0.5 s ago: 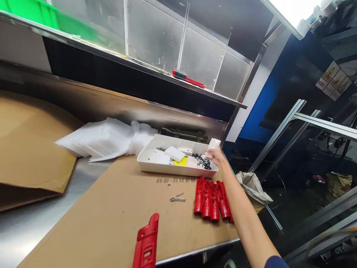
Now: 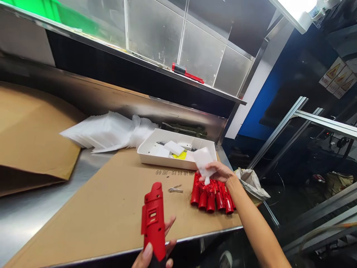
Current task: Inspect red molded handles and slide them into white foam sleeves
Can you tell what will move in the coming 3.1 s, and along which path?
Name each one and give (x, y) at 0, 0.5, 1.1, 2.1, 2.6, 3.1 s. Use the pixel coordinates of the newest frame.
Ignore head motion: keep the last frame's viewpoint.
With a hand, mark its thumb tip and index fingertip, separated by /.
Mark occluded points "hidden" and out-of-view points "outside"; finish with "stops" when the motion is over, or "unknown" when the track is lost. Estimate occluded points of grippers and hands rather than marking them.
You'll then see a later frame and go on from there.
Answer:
red molded handle with black grip: hidden (195, 232) (202, 234) hidden hidden (233, 255)
small white foam pad: (204, 162) (205, 214) (210, 217) hidden (238, 245) hidden
right hand: (201, 163)/(198, 165) (206, 218)/(199, 229) (210, 223)/(203, 228) (201, 181)/(195, 185) (253, 232)/(220, 234) unknown

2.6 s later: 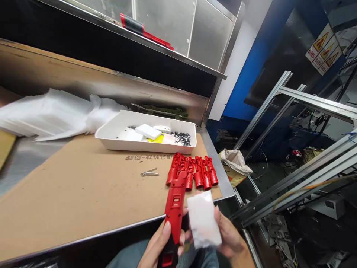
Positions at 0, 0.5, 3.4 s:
red molded handle with black grip: hidden (200, 228) (190, 228)
small white foam pad: (203, 220) hidden (192, 217)

